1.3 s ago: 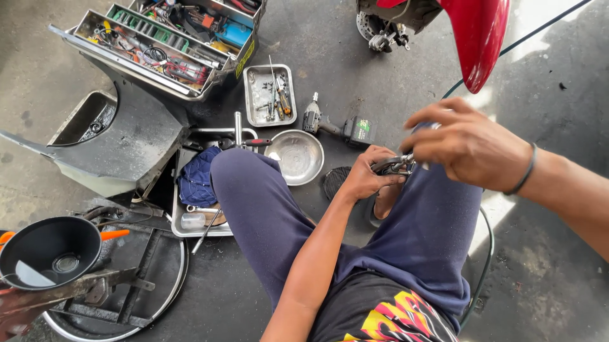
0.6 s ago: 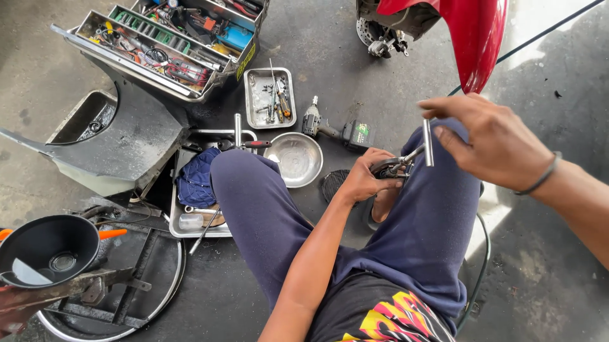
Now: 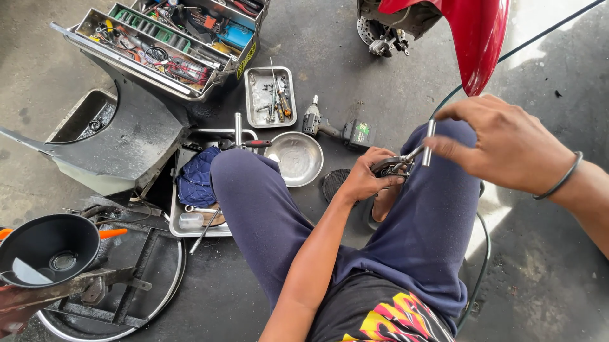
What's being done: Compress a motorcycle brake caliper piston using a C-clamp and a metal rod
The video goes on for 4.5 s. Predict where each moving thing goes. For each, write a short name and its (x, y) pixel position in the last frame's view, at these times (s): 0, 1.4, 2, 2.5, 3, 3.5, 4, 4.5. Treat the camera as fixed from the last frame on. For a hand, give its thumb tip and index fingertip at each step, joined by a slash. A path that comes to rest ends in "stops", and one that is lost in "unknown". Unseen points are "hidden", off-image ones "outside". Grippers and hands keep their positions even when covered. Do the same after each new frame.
right hand: (433, 146)/(433, 116) (448, 154)/(427, 170) (441, 134)/(422, 140) (439, 131)/(421, 131) (443, 137)/(415, 123) (449, 145)/(437, 151) (445, 126)/(421, 131) (441, 136)/(418, 121)

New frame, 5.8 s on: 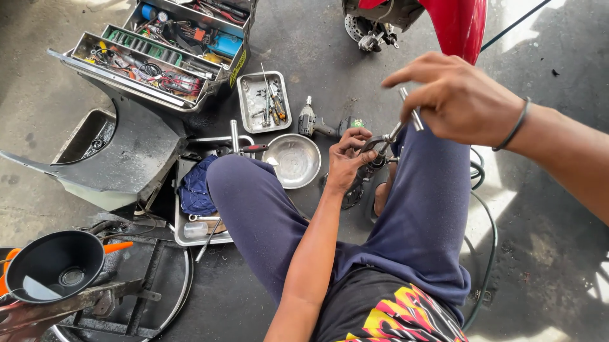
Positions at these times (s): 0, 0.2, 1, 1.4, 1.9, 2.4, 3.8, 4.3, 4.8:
right hand: (426, 108)/(409, 115) (408, 130)/(403, 97) (428, 109)/(419, 107) (417, 125)/(384, 81) (421, 124)/(420, 123) (414, 96)/(401, 94) (419, 108)/(403, 112) (423, 109)/(403, 108) (424, 110)/(415, 109)

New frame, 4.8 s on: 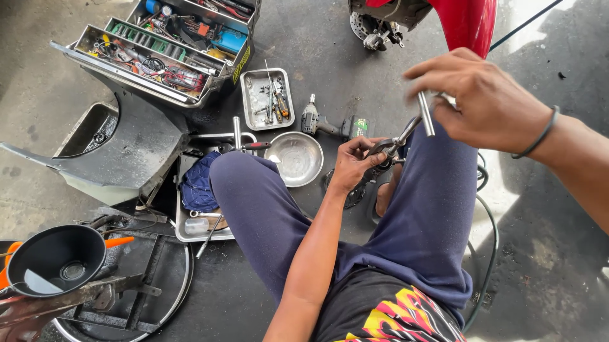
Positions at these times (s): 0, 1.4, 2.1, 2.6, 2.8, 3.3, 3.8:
right hand: (432, 111)/(422, 110) (440, 120)/(406, 112) (455, 131)/(415, 142) (436, 119)/(413, 122) (455, 111)/(412, 105) (401, 162)/(403, 140) (388, 164)/(391, 147)

